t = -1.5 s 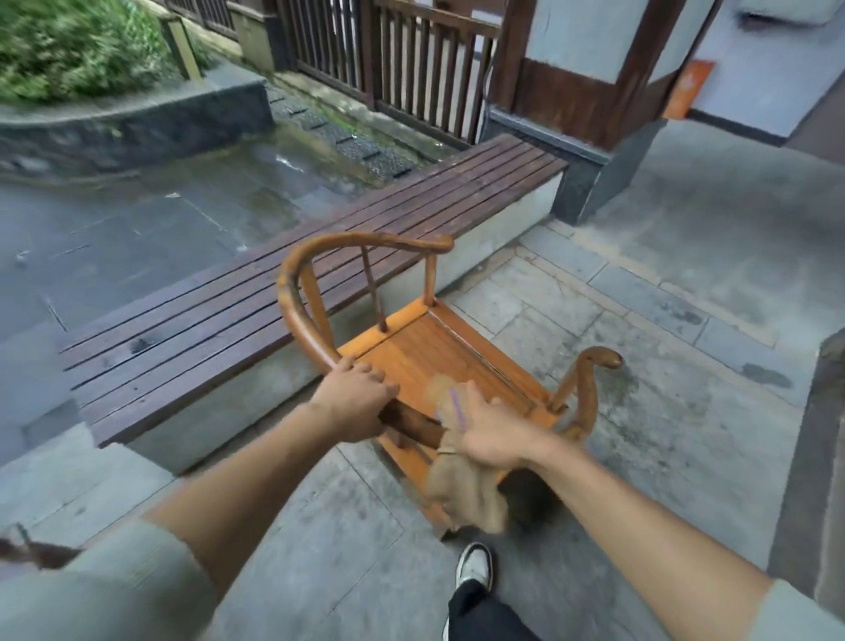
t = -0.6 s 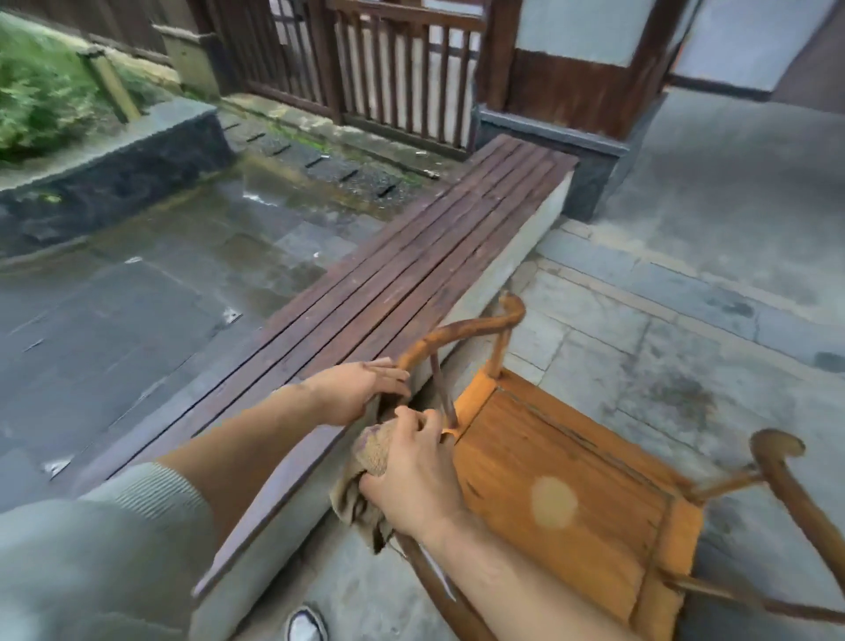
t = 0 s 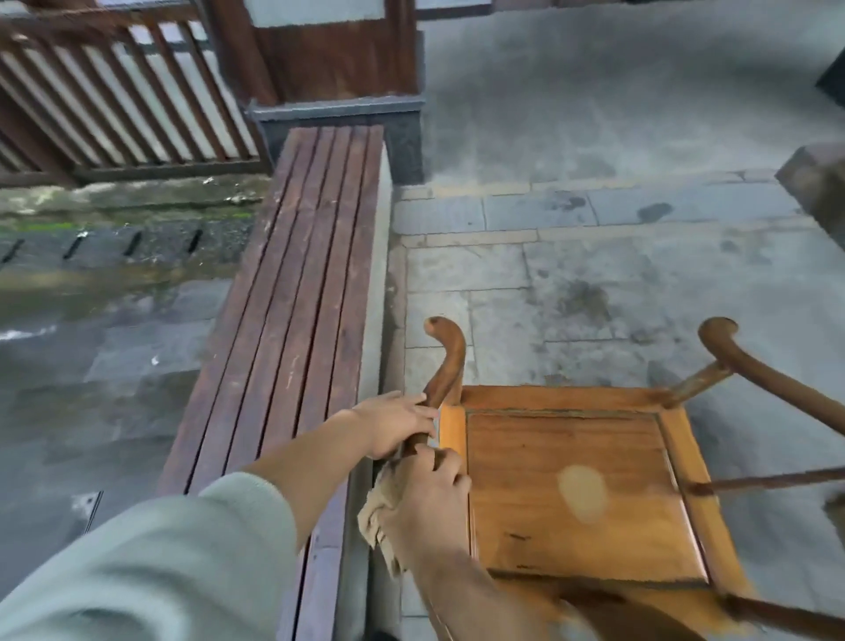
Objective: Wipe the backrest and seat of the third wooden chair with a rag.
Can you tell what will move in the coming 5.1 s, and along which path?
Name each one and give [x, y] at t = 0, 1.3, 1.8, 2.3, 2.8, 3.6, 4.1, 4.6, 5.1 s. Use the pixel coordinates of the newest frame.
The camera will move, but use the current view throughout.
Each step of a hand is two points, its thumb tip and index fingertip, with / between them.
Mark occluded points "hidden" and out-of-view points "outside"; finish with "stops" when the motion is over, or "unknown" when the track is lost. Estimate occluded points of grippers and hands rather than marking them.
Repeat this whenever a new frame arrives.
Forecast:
tan cloth rag: [380, 509] [492, 312] [541, 357] [530, 505] [553, 583] [690, 562] [719, 578] [708, 498] [685, 426]
left hand: [395, 436]/[437, 429] [488, 301]/[489, 304] [538, 335]/[532, 338] [556, 478]/[545, 470] [636, 541]/[648, 574] [681, 524]/[716, 567] [656, 472]/[679, 506] [631, 422]/[653, 453] [610, 387]/[629, 404]
right hand: [386, 497]/[418, 444] [487, 309]/[511, 314] [548, 350]/[563, 387] [550, 533]/[513, 552] [565, 572]/[544, 603] [674, 554]/[714, 597] [714, 561]/[732, 611] [692, 489]/[734, 520] [669, 414]/[703, 438]

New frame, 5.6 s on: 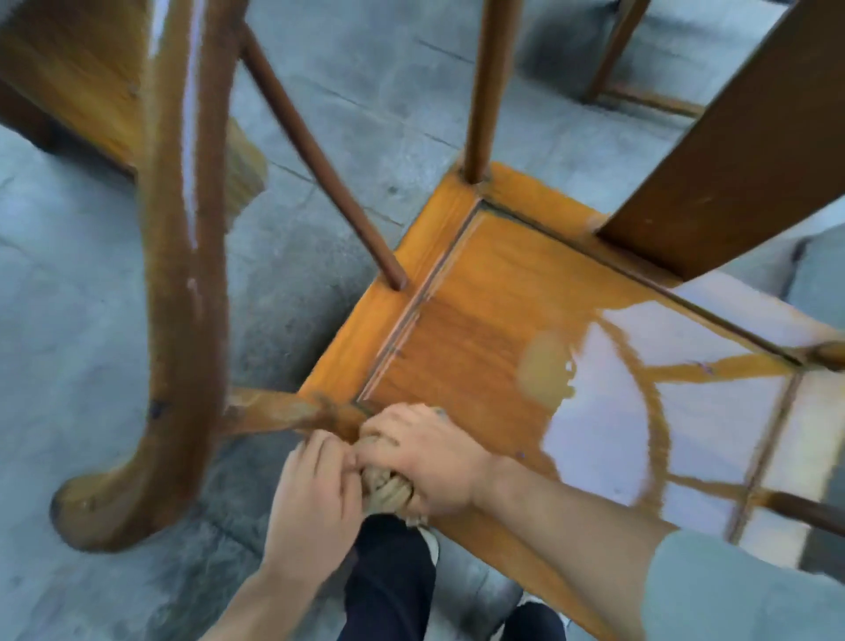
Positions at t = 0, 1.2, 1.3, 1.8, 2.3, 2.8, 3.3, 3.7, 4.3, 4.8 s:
tan cloth rag: [385, 489] [605, 356] [518, 432] [829, 377] [710, 495] [671, 548] [505, 502] [600, 504] [383, 488] outside
left hand: [347, 465]/[353, 469] [518, 298]/[521, 274] [537, 311]/[541, 285] [618, 349]/[645, 318] [611, 355]/[639, 321] [614, 355]/[640, 320] [505, 389]/[539, 357] [462, 389]/[507, 358] [384, 424]/[391, 400] [327, 585]/[337, 527]
right hand: [397, 500]/[356, 457] [595, 362]/[633, 333] [518, 431]/[536, 401] [839, 371]/outside [681, 486]/[758, 485] [650, 547]/[720, 565] [496, 515]/[542, 499] [584, 496]/[644, 521] [381, 486]/[397, 431] [538, 637]/outside

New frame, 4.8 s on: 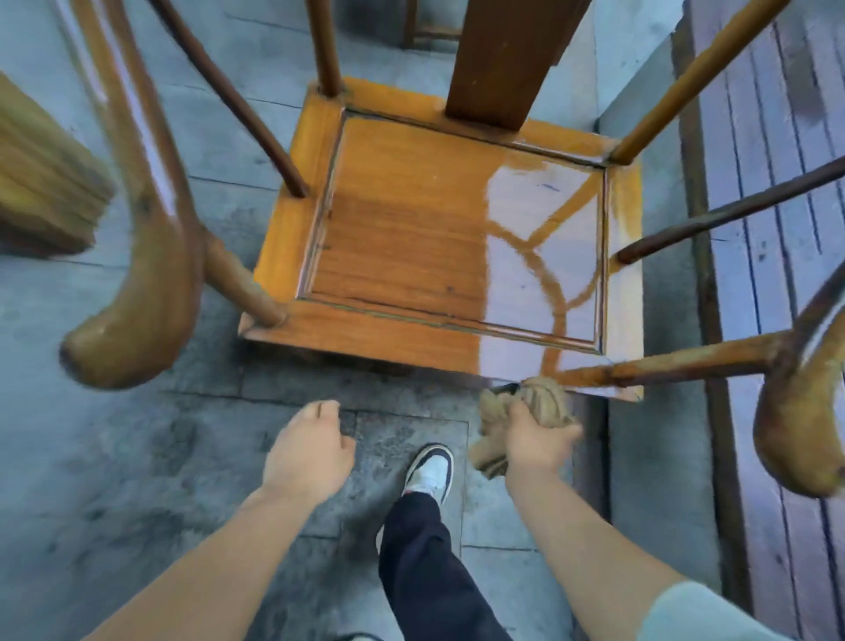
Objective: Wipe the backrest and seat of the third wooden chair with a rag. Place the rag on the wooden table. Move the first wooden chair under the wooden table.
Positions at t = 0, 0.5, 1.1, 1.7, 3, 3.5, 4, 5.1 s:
tan cloth rag: [518, 416] [404, 421] outside hidden hidden hidden hidden hidden
left hand: [340, 431]/[331, 395] [202, 499]/[204, 422] unknown
right hand: [510, 401]/[545, 410] [394, 424]/[425, 370] outside unknown

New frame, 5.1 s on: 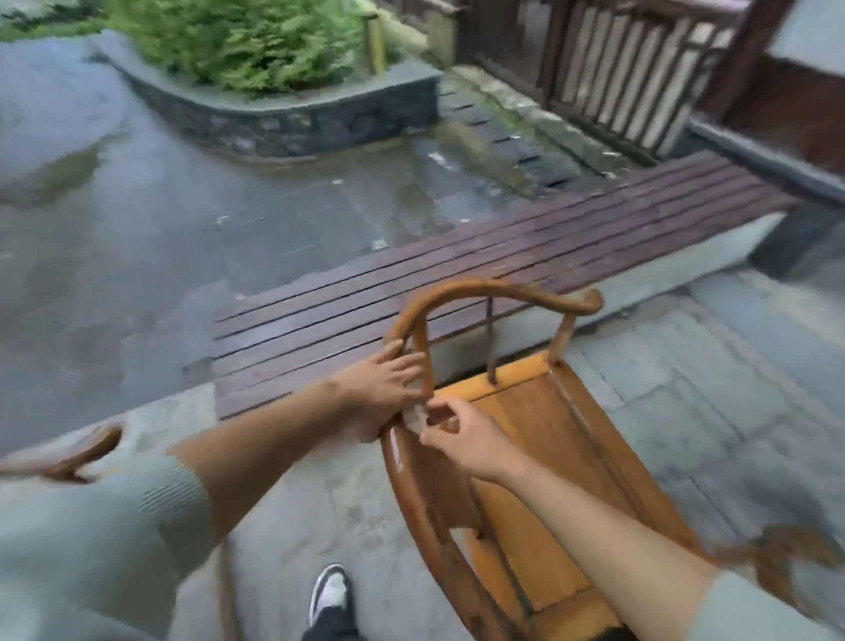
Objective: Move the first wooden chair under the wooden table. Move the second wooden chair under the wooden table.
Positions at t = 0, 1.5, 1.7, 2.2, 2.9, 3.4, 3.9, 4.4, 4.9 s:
wooden horseshoe-back armchair: [541, 476] [520, 454] [521, 447] [542, 465] [670, 591] [683, 556] [638, 542] hidden hidden
left hand: [378, 422]/[424, 397] [394, 403]/[402, 396] [398, 402]/[401, 394] [433, 368]/[445, 357] [681, 415]/[702, 413] [696, 418]/[707, 415] [586, 423]/[676, 511] outside outside
right hand: [419, 433]/[424, 409] [410, 554]/[442, 585] [419, 558]/[447, 582] [418, 507]/[438, 540] [561, 470]/[559, 502] [565, 475]/[565, 496] [534, 464]/[579, 523] outside outside

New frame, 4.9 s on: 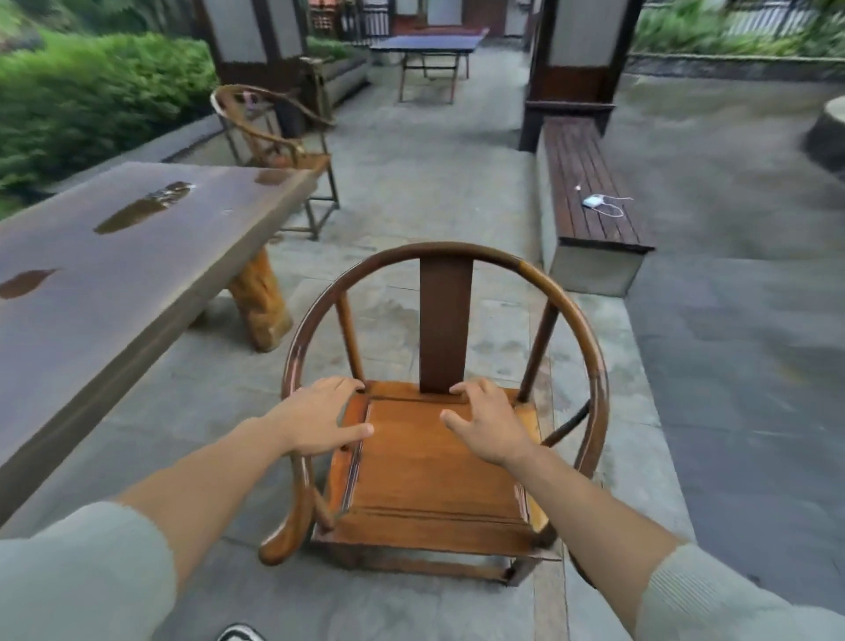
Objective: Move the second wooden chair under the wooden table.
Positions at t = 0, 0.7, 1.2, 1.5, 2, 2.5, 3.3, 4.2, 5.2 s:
wooden horseshoe-back armchair: [436, 449] [436, 449] [436, 449] [436, 449] [429, 438] [434, 418] [445, 398] [370, 343] [320, 304]
left hand: [376, 426]/[363, 382] [248, 306]/[266, 290] [332, 241]/[351, 230] [403, 220]/[425, 216] [473, 248]/[481, 259] [482, 259]/[485, 263] [482, 270]/[489, 263] [441, 300]/[436, 305] [350, 327]/[344, 320]
right hand: [442, 409]/[452, 388] [312, 291]/[330, 290] [375, 232]/[393, 240] [420, 230]/[438, 246] [437, 232]/[440, 262] [435, 230]/[405, 259] [416, 255]/[405, 258] [416, 256]/[405, 258] [379, 267]/[375, 261]

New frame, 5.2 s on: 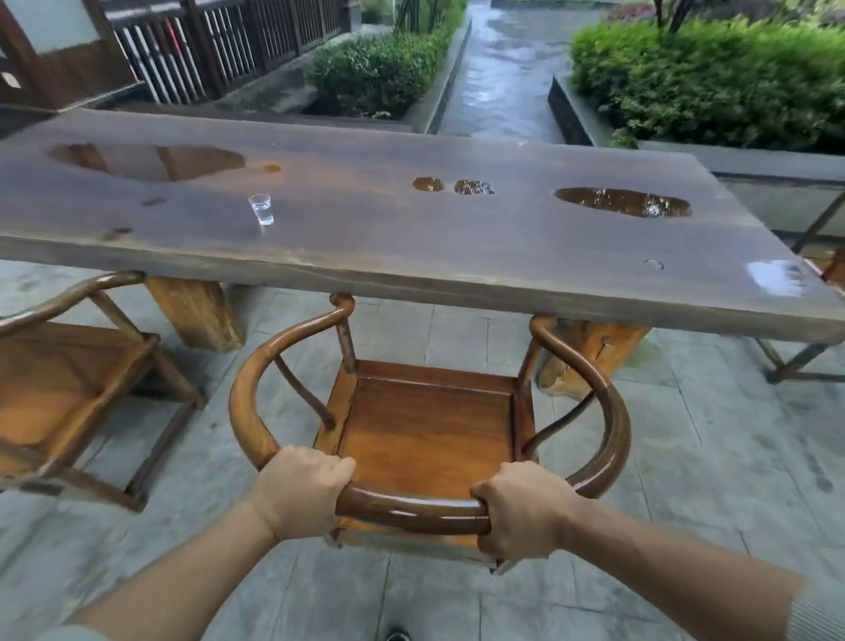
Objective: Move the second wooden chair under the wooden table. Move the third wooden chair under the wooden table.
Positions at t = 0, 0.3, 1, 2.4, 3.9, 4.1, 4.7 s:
wooden horseshoe-back armchair: [429, 436] [431, 449] outside hidden hidden hidden hidden
wooden horseshoe-back armchair: [821, 271] [821, 271] [821, 271] [821, 271] outside outside outside
left hand: [333, 503]/[328, 491] [345, 534]/[365, 475] outside outside outside outside outside
right hand: [487, 534]/[498, 523] [476, 537]/[480, 509] outside outside outside outside outside

